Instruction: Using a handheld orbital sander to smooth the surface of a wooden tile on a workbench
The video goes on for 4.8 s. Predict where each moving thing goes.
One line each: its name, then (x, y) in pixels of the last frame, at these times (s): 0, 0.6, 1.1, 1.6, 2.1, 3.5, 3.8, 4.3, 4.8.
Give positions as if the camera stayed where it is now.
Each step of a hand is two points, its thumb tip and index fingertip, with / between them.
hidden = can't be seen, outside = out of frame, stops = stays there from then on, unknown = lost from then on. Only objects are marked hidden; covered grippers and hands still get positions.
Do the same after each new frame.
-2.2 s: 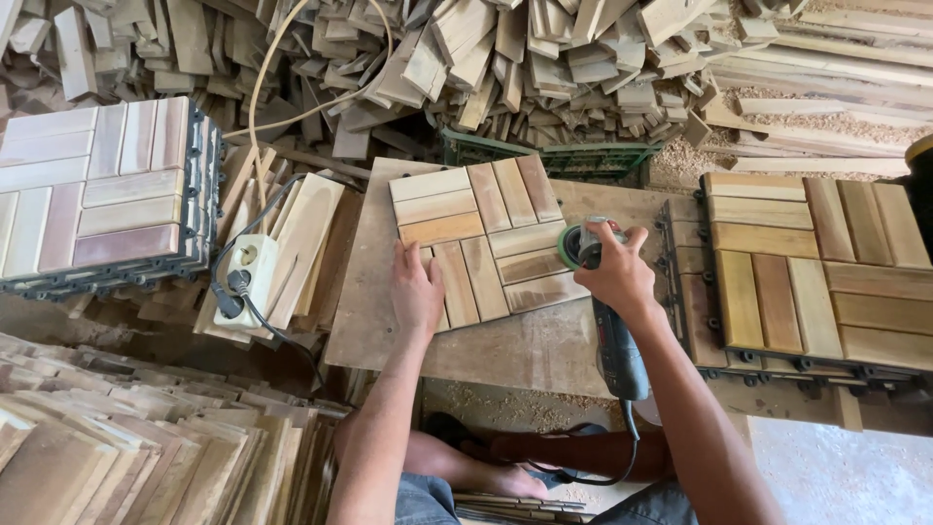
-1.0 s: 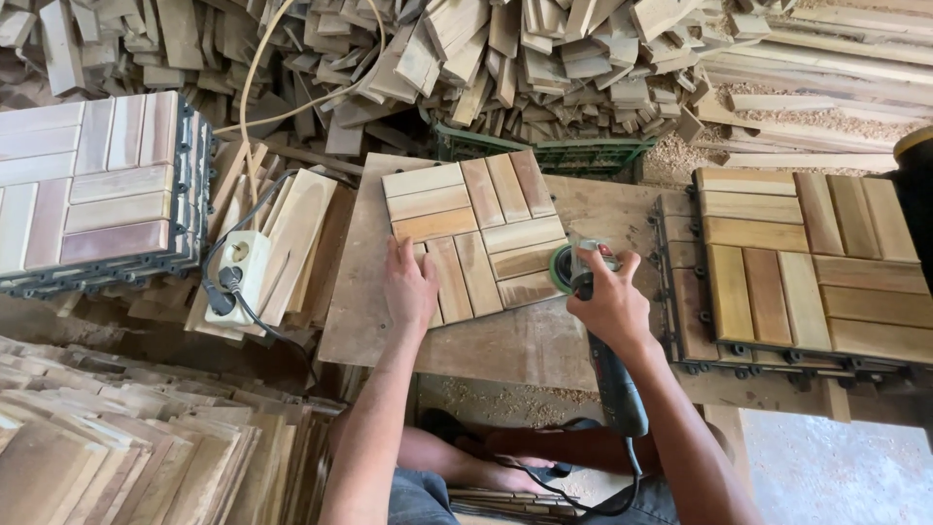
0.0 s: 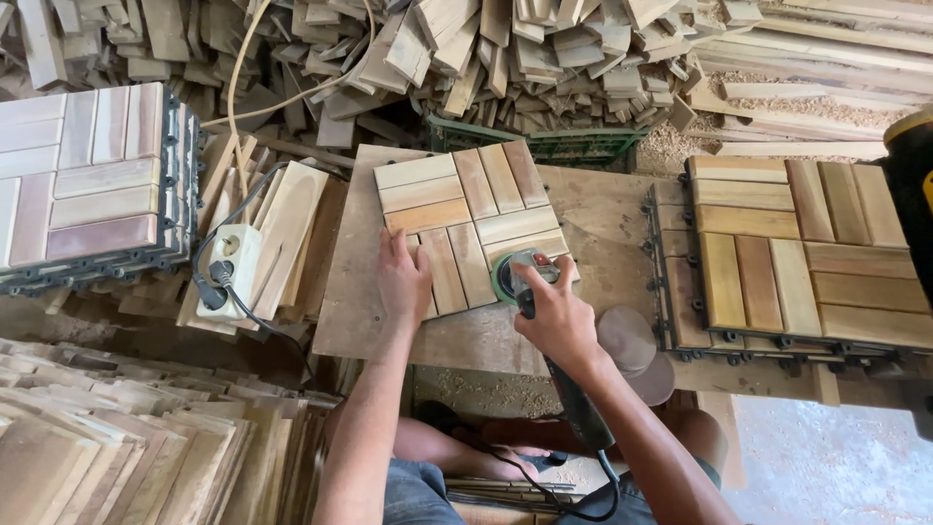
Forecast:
teal handheld sander with green disc: (557, 350) (562, 349) (557, 349) (561, 347) (563, 346) (573, 343) (575, 343) (580, 342) (586, 342)
right hand: (524, 319)/(520, 268) (530, 318)/(525, 268) (523, 318)/(518, 269) (530, 315)/(524, 266) (530, 314)/(526, 264) (540, 310)/(538, 261) (543, 310)/(541, 259) (548, 308)/(546, 259) (554, 309)/(555, 258)

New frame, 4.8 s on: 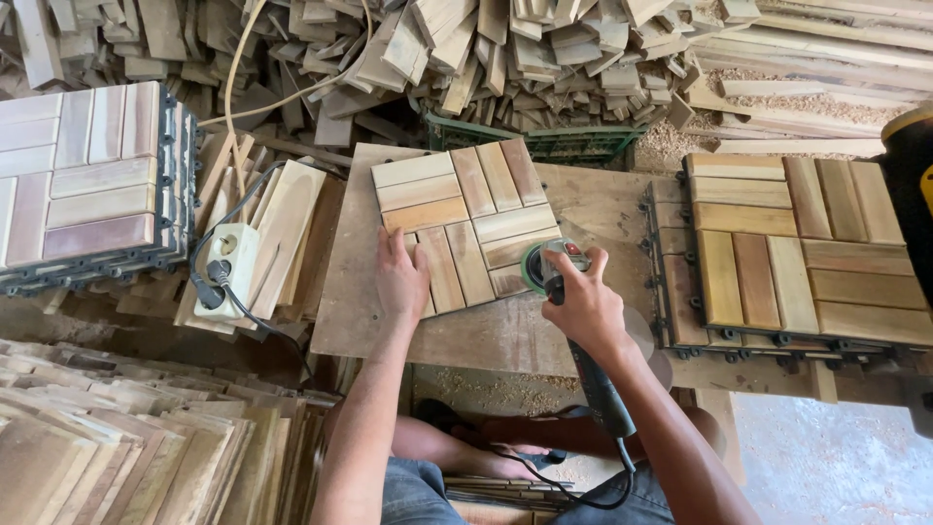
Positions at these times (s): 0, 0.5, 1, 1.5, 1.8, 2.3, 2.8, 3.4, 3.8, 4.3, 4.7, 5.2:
teal handheld sander with green disc: (583, 340) (586, 338) (590, 336) (593, 335) (595, 334) (598, 333) (600, 332) (605, 329) (605, 324) stops
right hand: (552, 307)/(552, 256) (554, 305)/(555, 256) (558, 304)/(560, 255) (561, 301)/(562, 252) (563, 301)/(565, 253) (566, 299)/(568, 251) (571, 297)/(572, 249) (575, 295)/(578, 247) (578, 289)/(580, 242) (579, 287)/(581, 240) (581, 287)/(585, 240) (583, 289)/(589, 240)

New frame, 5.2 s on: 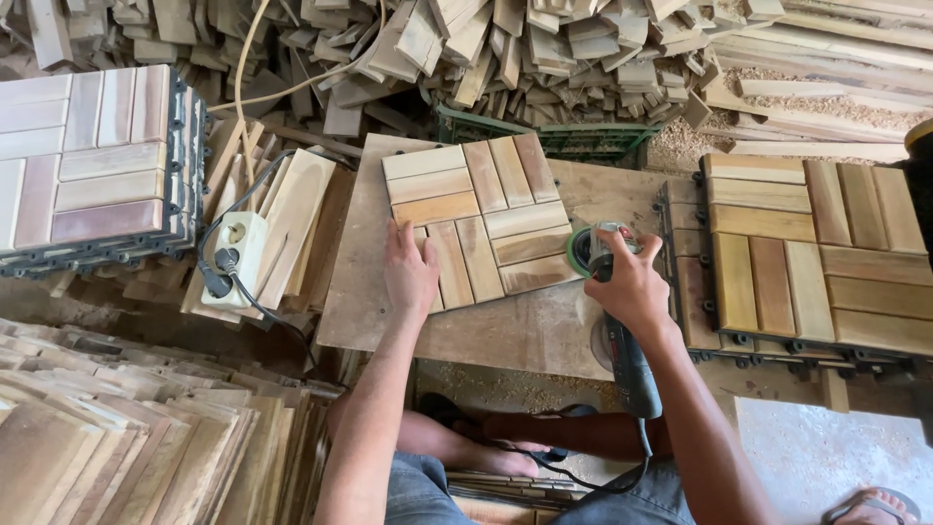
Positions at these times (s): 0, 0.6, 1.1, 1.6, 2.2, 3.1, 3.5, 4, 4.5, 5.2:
teal handheld sander with green disc: (620, 321) (621, 322) (617, 326) (591, 334) (554, 340) (601, 331) (583, 337) (552, 340) (601, 315) (571, 306)
right hand: (595, 288)/(602, 239) (596, 288)/(604, 238) (591, 291)/(598, 242) (562, 299)/(564, 249) (523, 310)/(517, 260) (574, 297)/(576, 249) (556, 302)/(558, 255) (519, 311)/(513, 260) (574, 281)/(581, 232) (542, 276)/(542, 228)

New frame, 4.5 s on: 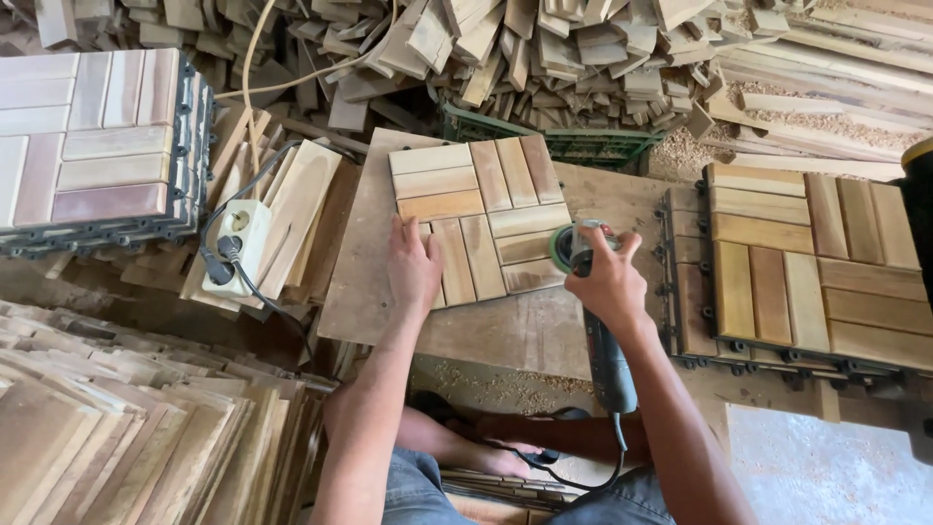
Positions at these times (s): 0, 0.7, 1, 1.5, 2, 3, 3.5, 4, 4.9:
teal handheld sander with green disc: (601, 318) (572, 308) (604, 297) (549, 296) (559, 294) (533, 286) (568, 283) (601, 279) (551, 282)
right hand: (576, 283)/(584, 235) (544, 277)/(545, 230) (582, 265)/(591, 217) (526, 263)/(525, 218) (534, 263)/(534, 217) (503, 257)/(499, 212) (543, 252)/(544, 205) (579, 248)/(586, 203) (525, 254)/(522, 205)

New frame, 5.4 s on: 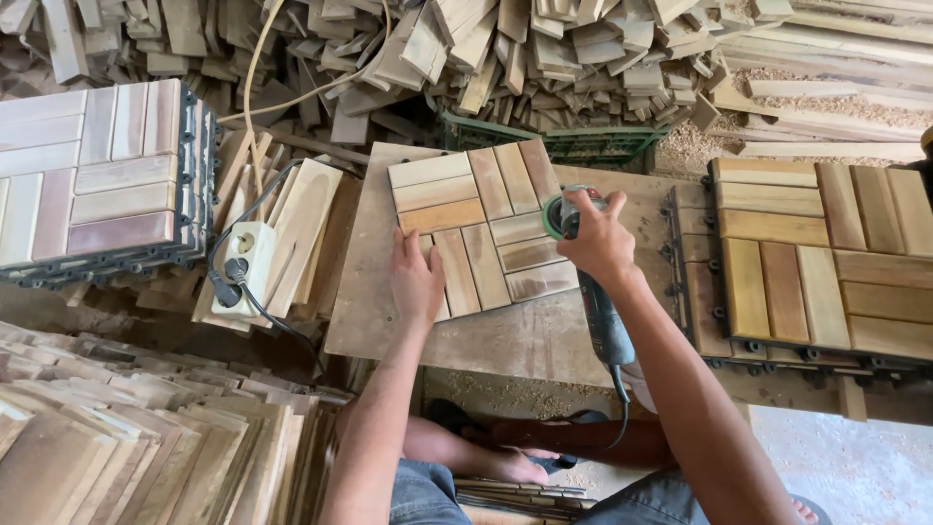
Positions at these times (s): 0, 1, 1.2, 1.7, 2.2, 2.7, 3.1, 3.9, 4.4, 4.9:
teal handheld sander with green disc: (593, 277) (542, 286) (555, 283) (584, 276) (601, 271) (598, 267) (610, 272) (501, 305) (575, 279) (509, 295)
left hand: (434, 249)/(416, 232) (431, 246)/(415, 232) (432, 247)/(416, 232) (434, 249)/(418, 232) (435, 251)/(418, 233) (435, 250)/(417, 232) (436, 250)/(417, 232) (428, 271)/(409, 249) stops
right hand: (568, 248)/(570, 200) (512, 258)/(506, 210) (529, 256)/(525, 206) (556, 249)/(557, 199) (574, 243)/(578, 196) (572, 238)/(578, 191) (585, 245)/(595, 197) (467, 277)/(454, 233) (551, 252)/(553, 205) (477, 269)/(467, 223)

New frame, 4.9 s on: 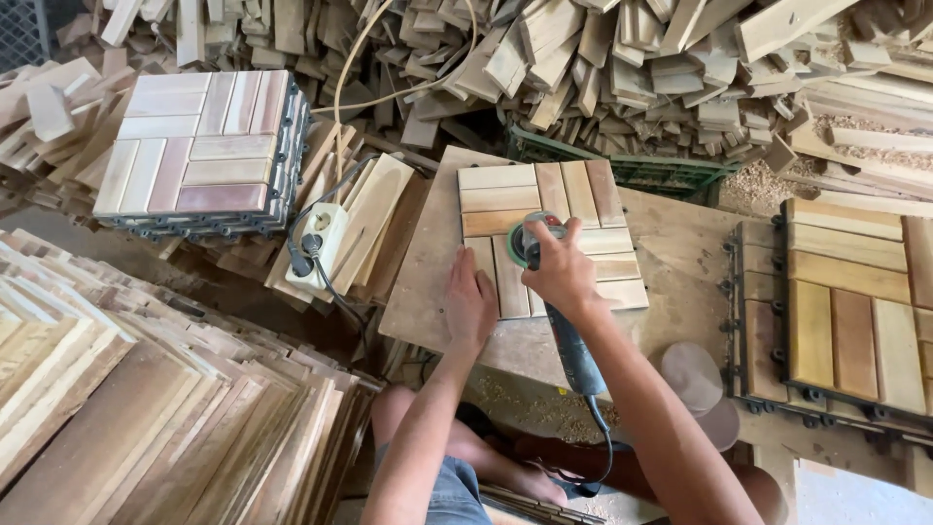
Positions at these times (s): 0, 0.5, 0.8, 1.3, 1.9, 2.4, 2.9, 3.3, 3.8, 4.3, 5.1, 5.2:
teal handheld sander with green disc: (560, 305) (642, 310) (612, 321) (648, 328) (600, 338) (654, 332) (644, 327) (638, 327) (625, 324) (631, 327) (635, 329) (650, 328)
right hand: (532, 275)/(529, 230) (620, 276)/(631, 232) (590, 289)/(594, 244) (625, 294)/(634, 248) (570, 304)/(570, 256) (632, 296)/(644, 249) (623, 294)/(633, 247) (616, 293)/(623, 248) (603, 288)/(609, 243) (608, 292)/(613, 247) (609, 294)/(615, 249) (627, 294)/(636, 248)

